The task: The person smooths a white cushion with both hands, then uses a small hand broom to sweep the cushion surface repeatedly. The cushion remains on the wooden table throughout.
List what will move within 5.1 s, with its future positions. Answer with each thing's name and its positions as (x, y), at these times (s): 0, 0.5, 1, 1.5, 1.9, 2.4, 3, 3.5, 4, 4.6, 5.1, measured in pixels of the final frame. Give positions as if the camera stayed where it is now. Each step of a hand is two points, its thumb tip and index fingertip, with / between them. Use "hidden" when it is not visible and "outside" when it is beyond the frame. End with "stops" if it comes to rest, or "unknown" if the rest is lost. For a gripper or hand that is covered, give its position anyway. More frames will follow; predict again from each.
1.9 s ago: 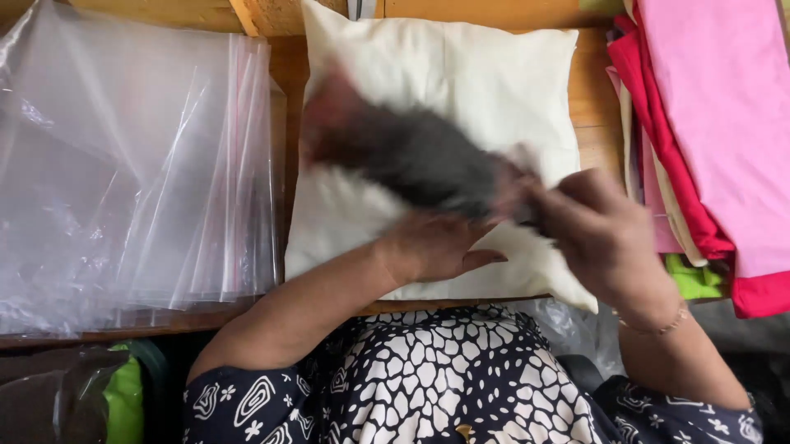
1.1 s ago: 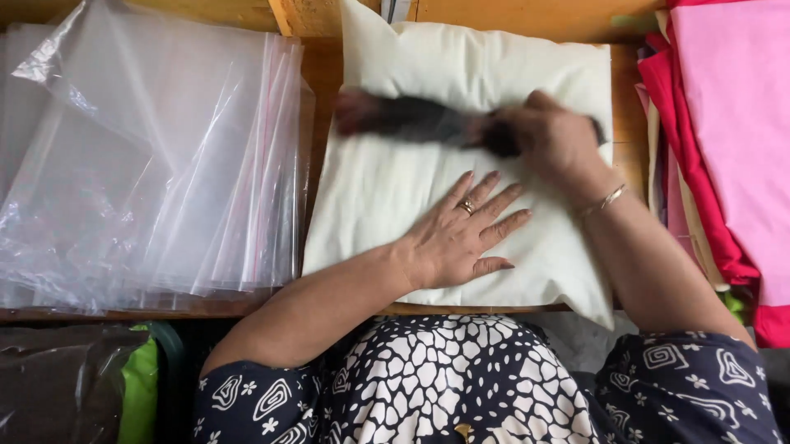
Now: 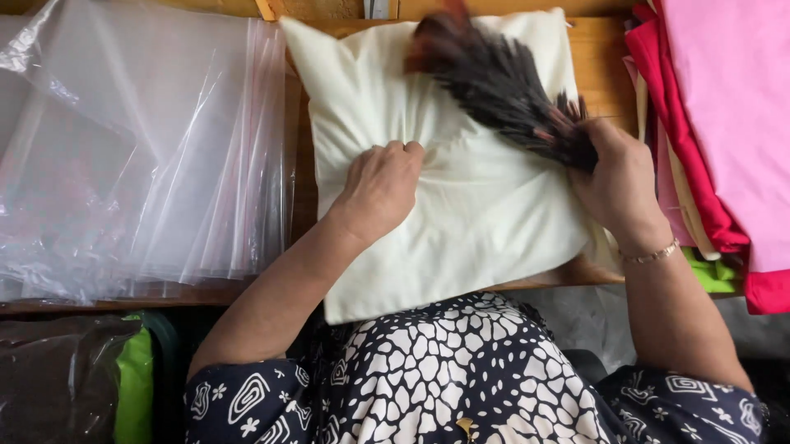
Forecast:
white square cushion: (447, 160) (448, 173) (460, 165) (473, 172) (470, 172) (469, 167) (469, 168) (468, 177) (466, 179) (462, 172) (465, 171)
dark feather hand broom: (518, 99) (501, 59) (608, 100) (568, 74) (497, 134) (467, 140) (440, 146) (568, 95) (524, 189) (472, 118) (432, 148)
left hand: (387, 171)/(406, 171) (494, 222)/(505, 172) (447, 168)/(437, 113) (456, 192)/(439, 201) (460, 152)/(428, 119) (459, 161)/(465, 107) (459, 167)/(448, 113) (432, 216)/(451, 211) (440, 189)/(427, 117) (448, 211)/(407, 141) (454, 214)/(411, 143)
right hand: (576, 166)/(575, 135) (541, 122)/(548, 67) (629, 156)/(639, 133) (592, 141)/(604, 98) (553, 179)/(538, 140) (535, 190)/(510, 148) (507, 170)/(481, 140) (593, 163)/(603, 139) (583, 228)/(586, 186) (535, 152)/(510, 120) (498, 167)/(479, 151)

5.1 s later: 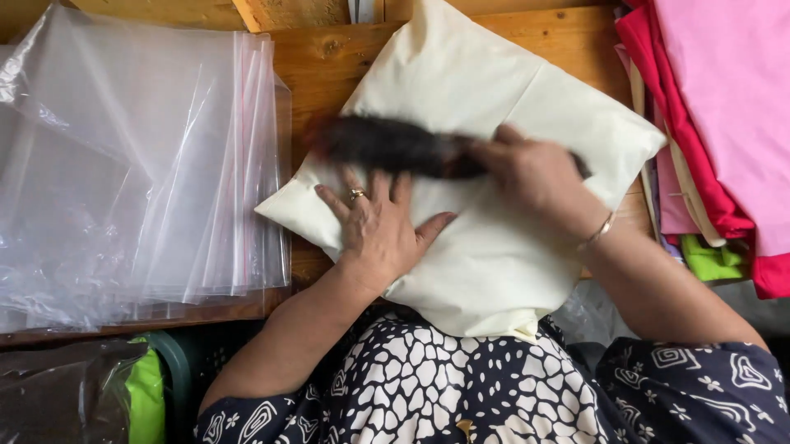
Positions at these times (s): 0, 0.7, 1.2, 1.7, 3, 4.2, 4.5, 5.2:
white square cushion: (462, 173) (463, 176) (469, 174) (454, 175) (443, 170) (445, 171) (446, 167) (439, 161)
dark feather hand broom: (426, 150) (551, 104) (507, 154) (566, 85) (520, 74) (405, 107) (509, 98) (516, 115)
left hand: (453, 216)/(404, 147) (453, 207)/(400, 143) (448, 206)/(398, 162) (477, 255)/(439, 178) (452, 219)/(420, 152) (453, 220)/(426, 157) (448, 220)/(418, 155) (423, 210)/(431, 203)
right hand: (494, 166)/(474, 150) (601, 158)/(581, 130) (572, 203)/(553, 178) (593, 136)/(612, 106) (577, 120)/(559, 99) (473, 139)/(437, 119) (563, 144)/(550, 120) (565, 182)/(573, 164)

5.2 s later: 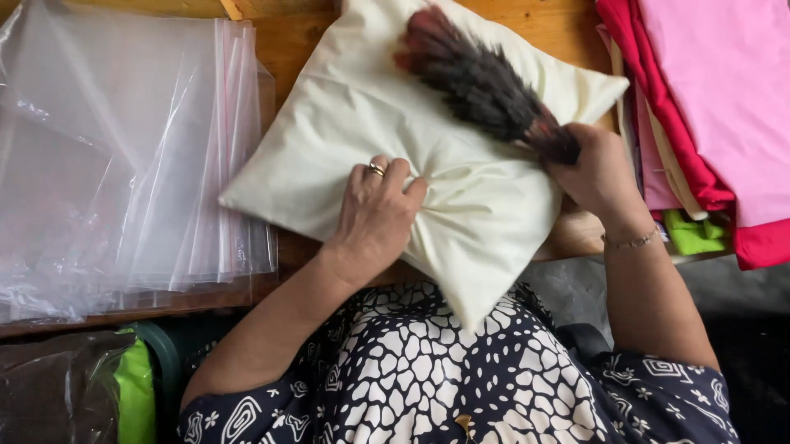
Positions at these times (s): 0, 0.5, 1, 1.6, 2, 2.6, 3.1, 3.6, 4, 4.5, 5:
white square cushion: (422, 146) (471, 150) (461, 149) (458, 153) (463, 155) (464, 151) (466, 148) (461, 149) (462, 147) (471, 137) (480, 153)
dark feather hand broom: (500, 101) (483, 178) (616, 69) (525, 51) (425, 95) (464, 150) (449, 195) (543, 122) (617, 111) (614, 106) (590, 83)
left hand: (408, 194)/(416, 187) (385, 165)/(383, 115) (429, 187)/(407, 128) (425, 200)/(397, 140) (424, 202)/(397, 142) (423, 203)/(398, 158) (425, 201)/(387, 153) (421, 196)/(394, 140) (421, 195)/(396, 141) (436, 162)/(402, 126) (412, 113)/(413, 125)
right hand: (549, 166)/(557, 148) (548, 239)/(542, 199) (644, 110)/(639, 87) (566, 72)/(548, 55) (468, 111)/(449, 91) (533, 187)/(510, 155) (540, 220)/(520, 183) (587, 202)/(579, 166) (640, 175)/(639, 141) (617, 170)/(628, 149) (633, 135)/(645, 97)

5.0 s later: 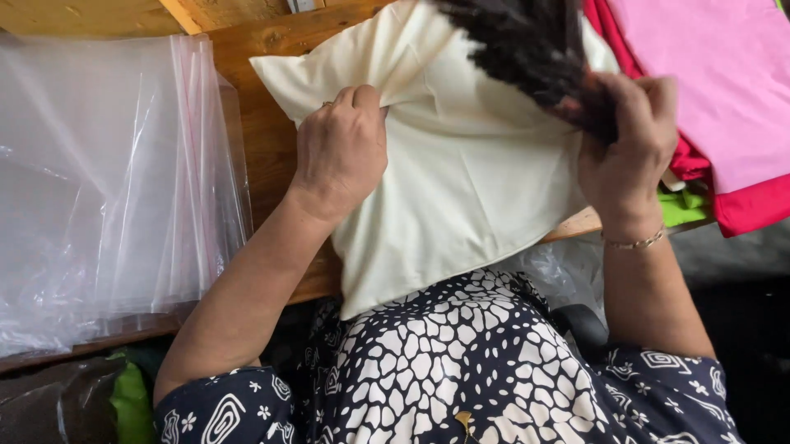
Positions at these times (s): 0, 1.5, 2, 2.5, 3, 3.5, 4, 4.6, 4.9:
white square cushion: (447, 146) (425, 162) (435, 103) (400, 150) (429, 149) (422, 155) stops
dark feather hand broom: (546, 64) (582, 52) (659, 9) (541, 72) (467, 112) (397, 168) (424, 70) (350, 149) (385, 108)
left hand: (369, 112)/(372, 124) (375, 116)/(314, 70) (328, 23)/(297, 28) (239, 199)/(241, 158) (435, 167)/(400, 132) (427, 164)/(408, 111) (425, 193)/(371, 103) (423, 193)/(367, 104) (420, 189)/(363, 101)
right hand: (596, 114)/(601, 74) (573, 90)/(583, 100) (608, 27)/(625, 45) unknown

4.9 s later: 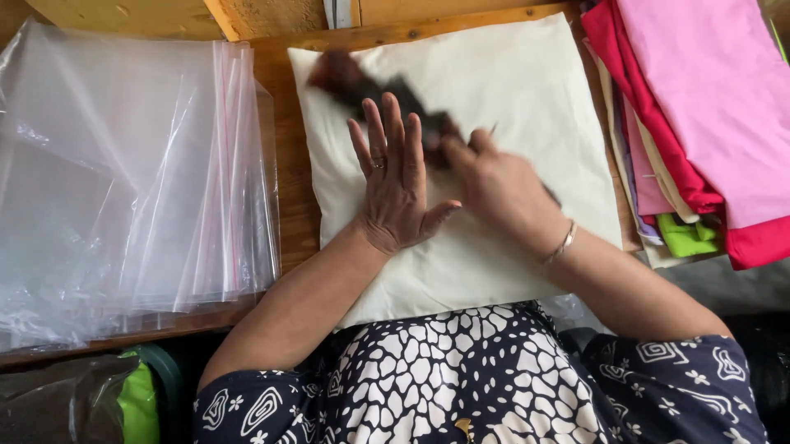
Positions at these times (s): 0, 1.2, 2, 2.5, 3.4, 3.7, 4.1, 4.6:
white square cushion: (459, 170) (449, 168) (461, 165) (453, 166) (439, 166) (434, 162) (431, 160) (418, 150)
dark feather hand broom: (420, 123) (531, 46) (579, 88) (532, 108) (467, 172) (601, 116) (557, 100) (463, 48)
left hand: (458, 203)/(411, 116) (457, 193)/(433, 202) (441, 189)/(426, 134) (425, 190)/(385, 147) (405, 204)/(384, 207) (426, 179)/(375, 138) (395, 149)/(392, 160) (455, 209)/(445, 163)
right hand: (469, 166)/(454, 141) (571, 60)/(572, 54) (614, 127)/(600, 99) (578, 157)/(561, 126) (535, 227)/(519, 188) (606, 169)/(612, 151) (587, 155)/(603, 132) (504, 89)/(506, 67)

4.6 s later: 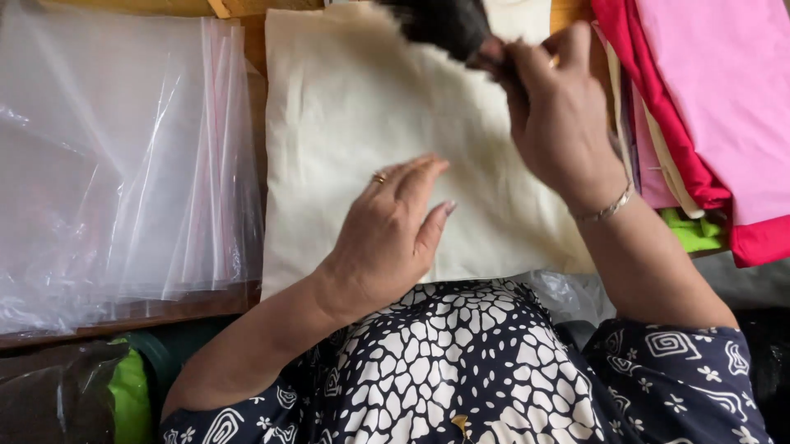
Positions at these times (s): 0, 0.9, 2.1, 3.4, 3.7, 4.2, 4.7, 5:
white square cushion: (417, 142) (421, 145) (442, 153) (441, 150) (454, 155) (454, 155) (460, 151) (453, 146)
dark feather hand broom: (467, 35) (491, 95) (505, 81) (613, 96) (436, 152) (481, 90) (606, 73) (603, 103)
left hand: (454, 204)/(445, 156) (431, 171)/(394, 121) (421, 99)/(371, 79) (457, 157)/(430, 83) (461, 169)/(445, 105) (468, 171)/(447, 104) (470, 188)/(445, 100) (427, 240)/(445, 138)
right hand: (508, 79)/(510, 55) (542, 132)/(527, 101) (542, 131)/(527, 100) (633, 158)/(637, 124) (504, 179)/(480, 147) (542, 146)/(525, 110) (612, 116)/(611, 95) (586, 166)/(602, 152)

